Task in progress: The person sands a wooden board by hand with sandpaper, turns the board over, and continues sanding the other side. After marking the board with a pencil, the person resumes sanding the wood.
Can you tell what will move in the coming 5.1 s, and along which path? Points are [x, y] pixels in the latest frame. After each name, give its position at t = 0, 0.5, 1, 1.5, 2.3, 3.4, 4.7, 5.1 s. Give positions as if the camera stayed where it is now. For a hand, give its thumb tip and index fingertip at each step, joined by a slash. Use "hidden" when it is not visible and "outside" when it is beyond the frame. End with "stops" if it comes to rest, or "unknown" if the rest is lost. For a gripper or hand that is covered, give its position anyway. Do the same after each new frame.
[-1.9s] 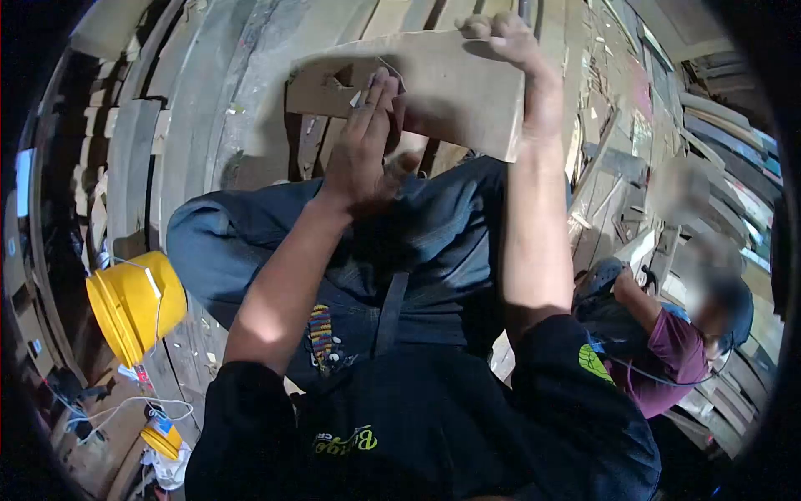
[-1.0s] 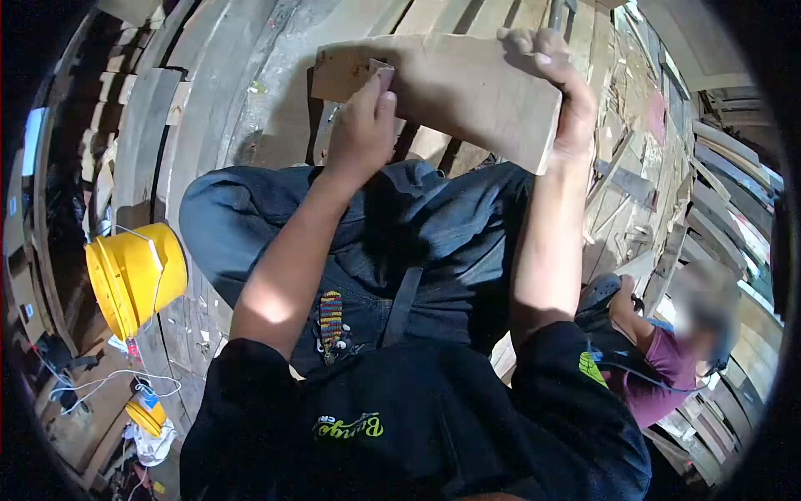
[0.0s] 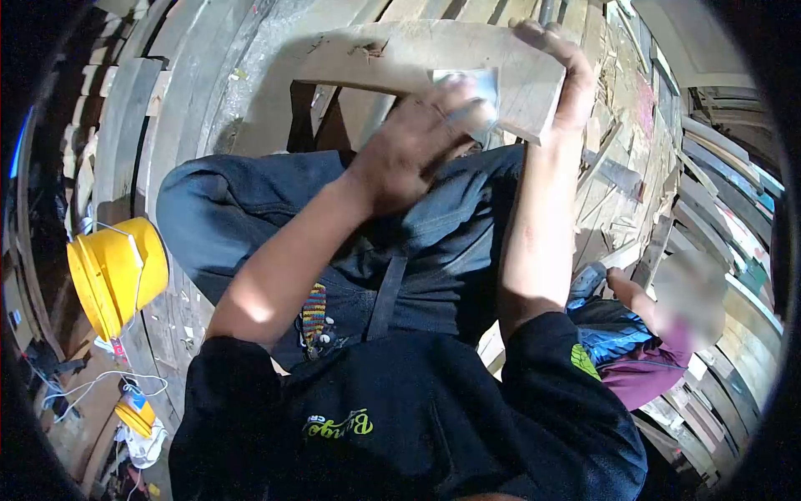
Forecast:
curved wooden board: [432, 59] [444, 65] [460, 68] [455, 69] [447, 71] [458, 74] [454, 75] [464, 90]
folded piece of sandpaper: [466, 95] [427, 63] [519, 111] [486, 119] [427, 94] [526, 131] [468, 117] [455, 93]
left hand: [452, 130]/[477, 98] [426, 98]/[423, 59] [518, 175]/[524, 116] [493, 164]/[502, 114] [439, 118]/[434, 81] [528, 184]/[529, 130] [482, 142]/[480, 108] [473, 123]/[463, 98]
right hand: [555, 42]/[545, 32] [551, 35]/[537, 25] [561, 46]/[554, 45] [541, 41]/[521, 33] [538, 41]/[523, 33] [545, 42]/[538, 39] [545, 40]/[526, 28] [557, 33]/[532, 28]

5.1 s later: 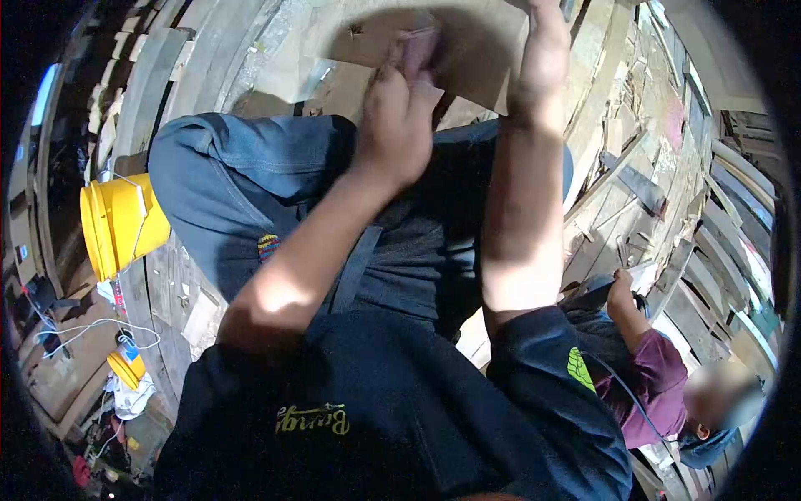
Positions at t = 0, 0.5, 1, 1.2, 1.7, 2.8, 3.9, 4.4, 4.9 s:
curved wooden board: [425, 40] [418, 36] [419, 27] [411, 24] [422, 29] [425, 28] [412, 24] [423, 24] [430, 25]
folded piece of sandpaper: [419, 45] [493, 16] [408, 5] [438, 4] [415, 33] [366, 14] [366, 28] [355, 38] [357, 36]
left hand: [434, 71]/[433, 54] [553, 140]/[502, 50] [471, 57]/[420, 26] [507, 105]/[443, 23] [466, 128]/[412, 53] [391, 15]/[370, 13] [415, 52]/[368, 28] [387, 33]/[355, 37] [386, 31]/[359, 34]

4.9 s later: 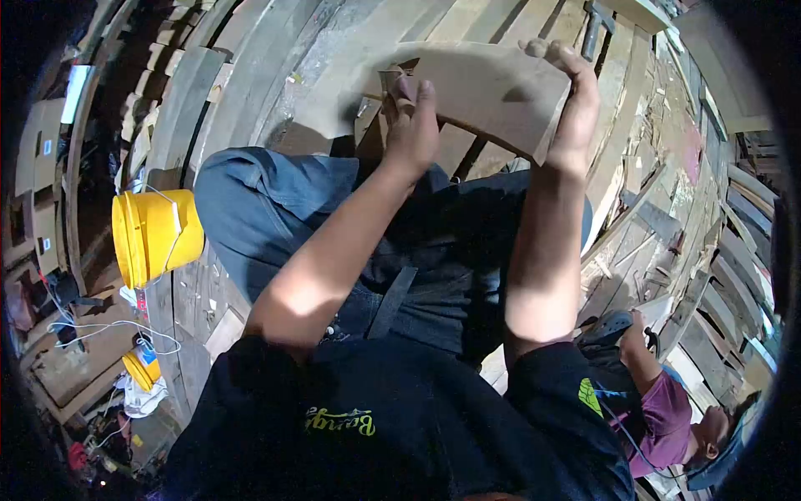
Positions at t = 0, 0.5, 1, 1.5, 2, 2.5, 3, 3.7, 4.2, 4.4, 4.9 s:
curved wooden board: [469, 85] [473, 80] [447, 75] [427, 47] [429, 50] [434, 53] [440, 57] [430, 54] [416, 61] [415, 60] [423, 60]
folded piece of sandpaper: [398, 84] [394, 84] [402, 64] [377, 48] [384, 50] stops
left hand: [427, 83]/[398, 80] [436, 88]/[393, 83] [396, 97]/[399, 74] [405, 82]/[374, 57] [406, 86]/[380, 61] [409, 87]/[380, 61] [397, 84]/[385, 65] [411, 89]/[377, 56] [414, 98]/[381, 57] [413, 96]/[379, 53] [419, 94]/[384, 58]
right hand: [569, 50]/[552, 47] [570, 46]/[552, 48] [565, 22]/[516, 8] [690, 68]/[711, 50] [711, 120]/[696, 130] unknown

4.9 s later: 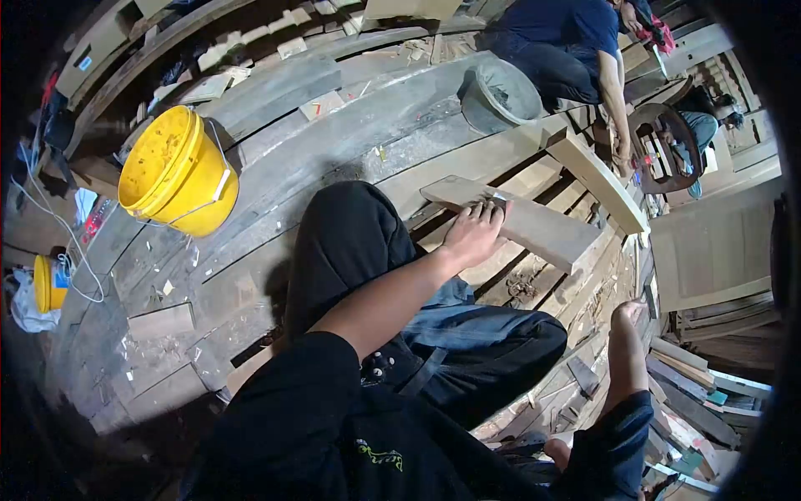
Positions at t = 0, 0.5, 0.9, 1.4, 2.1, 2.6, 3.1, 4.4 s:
curved wooden board: [519, 222] [522, 223] [525, 225] [526, 232] [521, 229] [517, 233] [517, 235] [524, 239]
folded piece of sandpaper: [499, 202] [500, 203] [500, 201] [520, 215] [515, 199] [503, 203] [503, 204] [514, 206]
left hand: [504, 239]/[498, 205] [503, 240]/[497, 207] [502, 239]/[498, 205] [522, 276]/[519, 221] [530, 261]/[524, 206] [508, 228]/[509, 202] [507, 215]/[511, 189] [518, 217]/[522, 198]

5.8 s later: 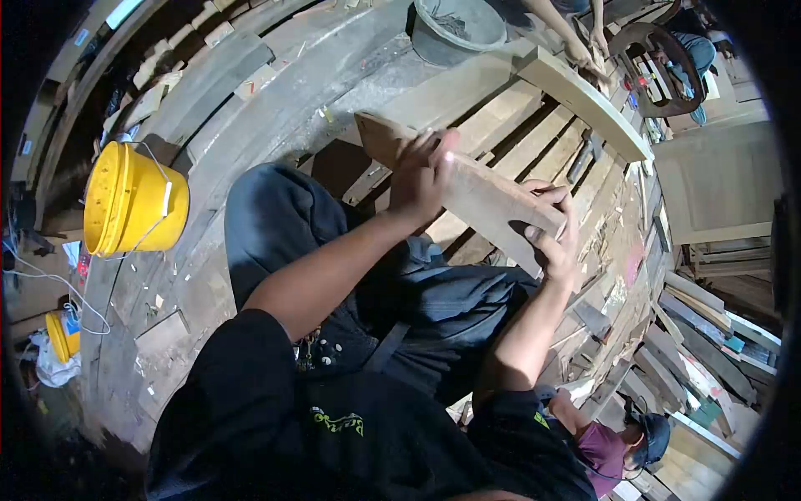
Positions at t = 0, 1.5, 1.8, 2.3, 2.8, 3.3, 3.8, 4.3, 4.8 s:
curved wooden board: [463, 188] [439, 186] [439, 189] [438, 189] [440, 189] [438, 190] [437, 190] [462, 188] [464, 186]
folded piece of sandpaper: [444, 145] [424, 135] [431, 140] [429, 137] [435, 139] [438, 141] [449, 145] [486, 179] [441, 140]
left hand: [449, 152]/[456, 133] [427, 148]/[435, 121] [432, 149]/[441, 125] [434, 153]/[437, 122] [437, 156]/[443, 130] [444, 158]/[443, 127] [450, 160]/[459, 130] [479, 196]/[490, 170] [447, 158]/[448, 132]
right hand: [529, 232]/[540, 203] [638, 398]/[563, 385] [650, 488]/outside outside outside [655, 491]/[624, 496] [492, 234]/[513, 192] [527, 228]/[533, 215] [531, 223]/[538, 213]

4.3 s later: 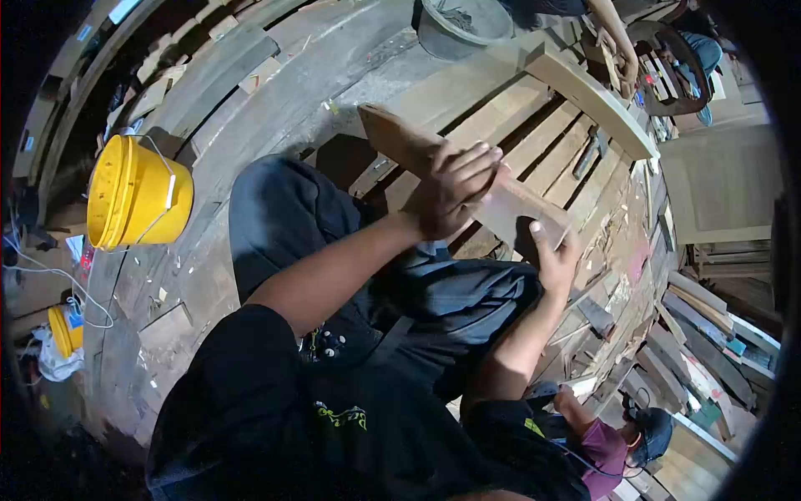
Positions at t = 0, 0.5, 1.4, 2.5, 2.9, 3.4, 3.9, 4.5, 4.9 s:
folded piece of sandpaper: [493, 173] [448, 133] [451, 135] [439, 119] [438, 124] [420, 117] [432, 119] [452, 128] [478, 153]
left hand: [486, 189]/[497, 163] [454, 151]/[455, 125] [456, 153]/[457, 124] [441, 128]/[442, 103] [446, 131]/[453, 121] [424, 111]/[430, 106] [439, 128]/[444, 107] [454, 143]/[457, 120] [475, 176]/[485, 145]

